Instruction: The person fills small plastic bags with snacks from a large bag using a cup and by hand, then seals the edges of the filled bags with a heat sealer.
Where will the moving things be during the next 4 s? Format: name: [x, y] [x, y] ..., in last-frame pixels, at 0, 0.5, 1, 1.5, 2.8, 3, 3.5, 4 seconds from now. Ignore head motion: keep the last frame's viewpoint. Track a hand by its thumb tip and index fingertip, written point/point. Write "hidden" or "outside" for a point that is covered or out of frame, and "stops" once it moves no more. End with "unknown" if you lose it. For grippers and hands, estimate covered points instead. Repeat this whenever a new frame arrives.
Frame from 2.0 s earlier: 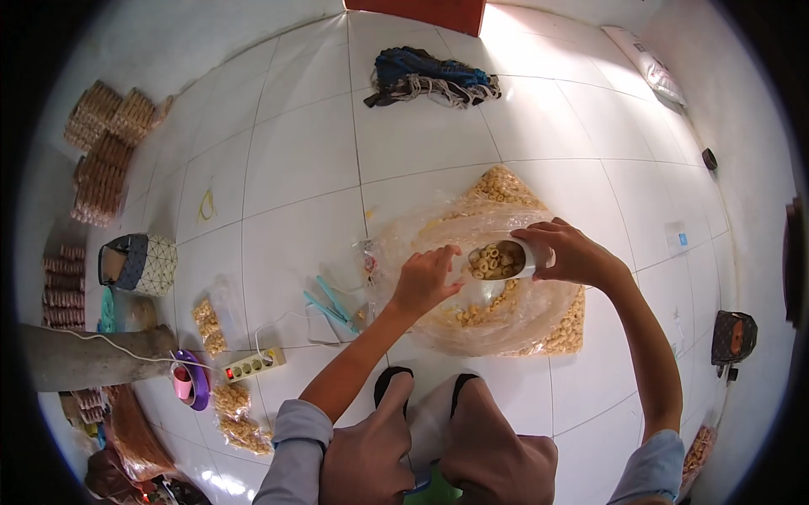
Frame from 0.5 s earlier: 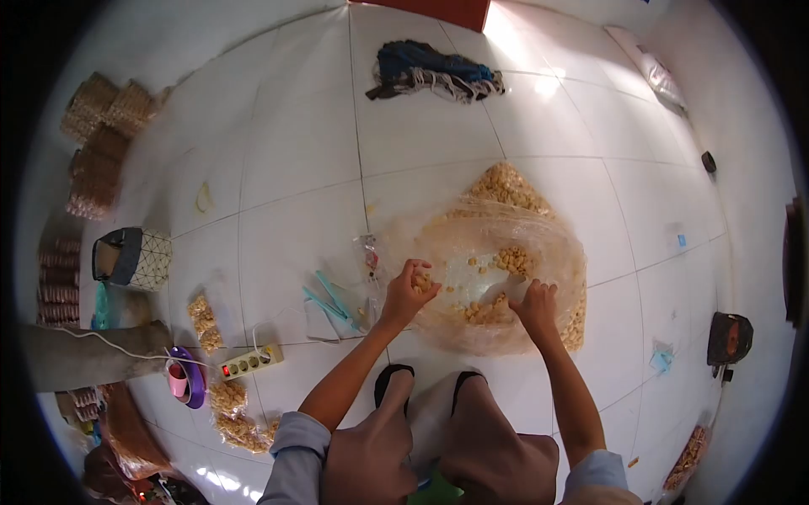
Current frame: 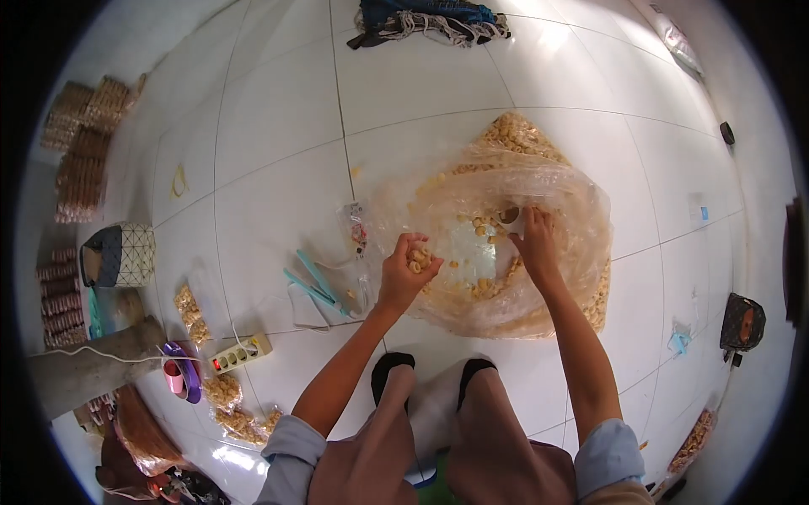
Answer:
white plastic scoop cup: [512, 218] [457, 243] [555, 220] [709, 324] hidden hidden hidden [524, 395]
small clear plastic snack bag: [418, 259] [420, 259] [444, 249] [475, 229] [523, 304] [515, 301] [518, 309] [687, 336]
left hand: [438, 259]/[423, 240] [438, 263]/[423, 240] [465, 265]/[446, 220] [489, 252]/[475, 190] [548, 312]/[515, 249] [533, 289]/[510, 261] [526, 272]/[516, 265] [734, 291]/[705, 180]
right hand: [514, 234]/[528, 206] [475, 259]/[465, 224] [578, 250]/[579, 187] [677, 284]/[683, 187] [551, 278]/[533, 280] [543, 268]/[527, 278] [565, 265]/[540, 268] [763, 297]/[742, 256]

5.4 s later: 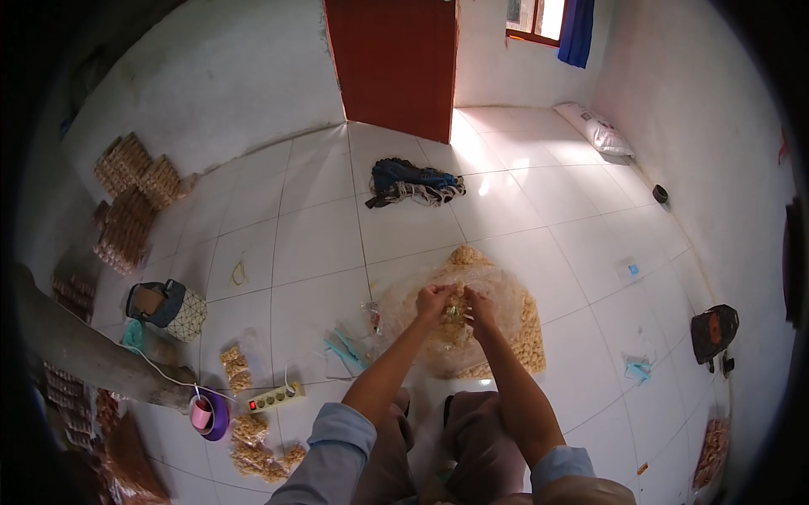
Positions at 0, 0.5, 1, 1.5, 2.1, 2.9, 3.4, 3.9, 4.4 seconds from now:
small clear plastic snack bag: [455, 311] [458, 311] [457, 297] [461, 286] [272, 353] [265, 369] [307, 378] stops
left hand: [454, 285]/[450, 289] [456, 284]/[453, 287] [453, 271]/[453, 274] [451, 248]/[457, 255] [212, 326]/[220, 322] [253, 359]/[256, 357] [304, 371]/[303, 369] [316, 379]/[315, 378] [309, 378]/[309, 376]
right hand: [465, 285]/[461, 294] [465, 286]/[465, 292] [464, 280]/[460, 282] [471, 248]/[473, 249] [267, 303]/[273, 294] [254, 340]/[255, 343] [301, 357]/[305, 357] [342, 357]/[352, 340] [340, 356]/[345, 341]

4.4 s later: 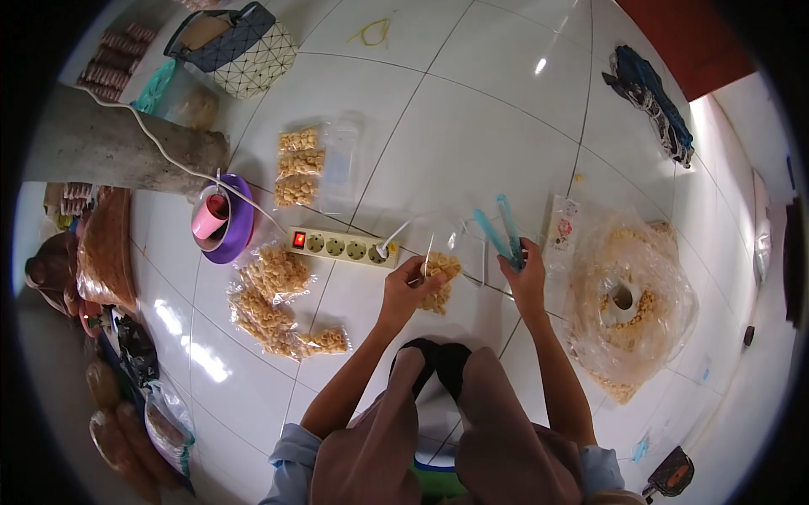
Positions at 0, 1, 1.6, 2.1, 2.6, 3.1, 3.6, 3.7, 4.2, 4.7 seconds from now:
small clear plastic snack bag: [439, 279] [440, 282] [443, 287] [442, 289] [442, 288] [441, 288] [439, 286] [435, 283] [432, 269] [433, 249]
light blue heat sealer: [502, 235] [489, 267] [484, 268] [481, 265] [481, 263] [482, 264] [498, 258] [502, 256] [511, 262] [502, 278]
left hand: [444, 275]/[437, 262] [449, 283]/[443, 267] [453, 287]/[446, 268] [451, 289]/[447, 272] [452, 288]/[445, 270] [450, 285]/[443, 270] [446, 279]/[441, 265] [443, 276]/[444, 260] [419, 252]/[440, 246] [449, 275]/[416, 220]
right hand: [501, 257]/[520, 240] [505, 296]/[506, 273] [498, 291]/[499, 274] [499, 289]/[501, 271] [498, 287]/[502, 268] [497, 288]/[499, 268] [508, 281]/[508, 264] [512, 279]/[513, 262] [518, 286]/[519, 270] [512, 305]/[512, 285]

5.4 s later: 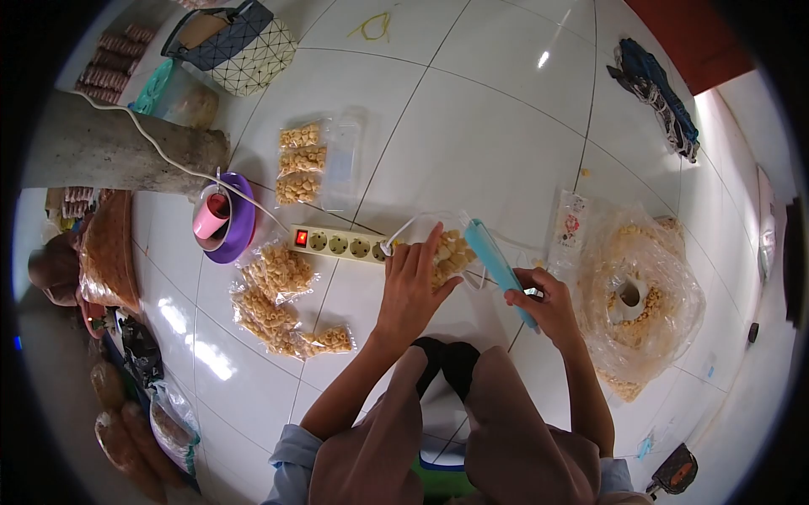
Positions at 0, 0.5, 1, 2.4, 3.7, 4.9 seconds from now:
small clear plastic snack bag: [451, 251] [455, 253] [448, 251] [245, 300] hidden hidden
light blue heat sealer: [499, 268] [498, 266] [511, 250] [504, 247] stops
left hand: [459, 281]/[440, 225] [461, 284]/[444, 228] [453, 278]/[432, 225] [252, 312]/[226, 306] [481, 312]/[483, 300] [546, 248]/[564, 225]
right hand: [506, 295]/[510, 275] [506, 290]/[509, 275] [512, 276]/[523, 256] [261, 300]/[251, 290] [567, 340]/[566, 331] [570, 251]/[571, 243]

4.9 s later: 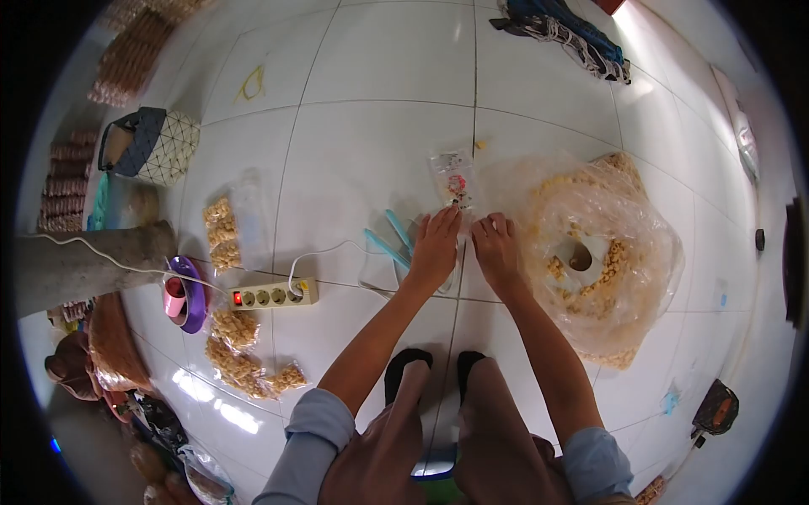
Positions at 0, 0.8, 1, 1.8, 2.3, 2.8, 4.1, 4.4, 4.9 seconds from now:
small clear plastic snack bag: [464, 229] [633, 236] [745, 362] [602, 465] [584, 466] [585, 495] [591, 477] [602, 481] [643, 415]
left hand: [449, 243]/[460, 213] [500, 200]/[515, 162] [720, 445]/[718, 206] [599, 484]/[594, 471] [560, 504]/[556, 496] outside/[614, 500] [546, 475]/[514, 452] outside/[513, 472] [616, 408]/[695, 375]
right hand: [476, 238]/[474, 229] [703, 231]/[686, 228] unknown

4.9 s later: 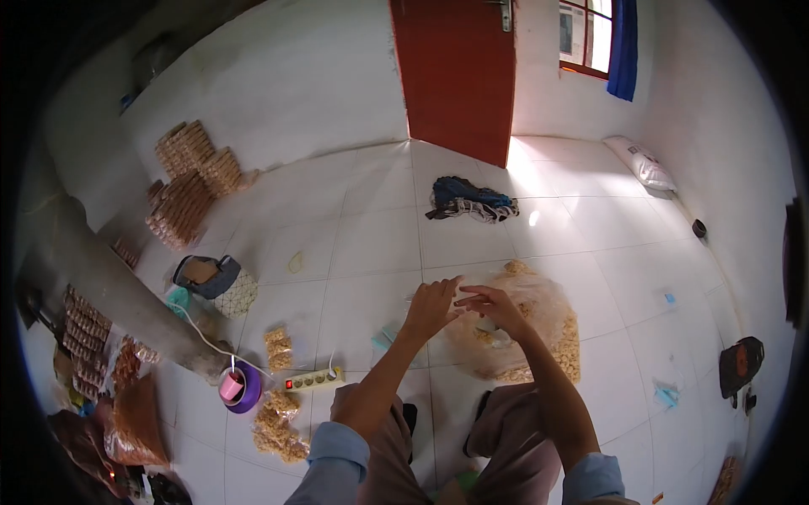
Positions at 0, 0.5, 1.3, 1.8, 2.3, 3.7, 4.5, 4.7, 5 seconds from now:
white plastic scoop cup: [487, 324] [487, 324] [513, 309] [511, 300] [486, 306] [498, 289] [490, 283] [491, 280] [490, 275]
small clear plastic snack bag: [459, 300] [492, 289] [458, 325] [458, 321] [454, 322] [473, 309] stops
left hand: [462, 314]/[461, 277] [485, 295]/[483, 280] [468, 331]/[463, 318] [468, 324]/[462, 312] [463, 326]/[456, 312] [478, 321]/[476, 295] stops
right hand: [470, 305]/[460, 288] [529, 288]/[528, 286] [517, 329]/[524, 314] [517, 312]/[520, 295] [493, 310]/[487, 298] [516, 308]/[508, 285] [510, 298]/[499, 278] [511, 296]/[500, 275] [511, 291]/[498, 271]

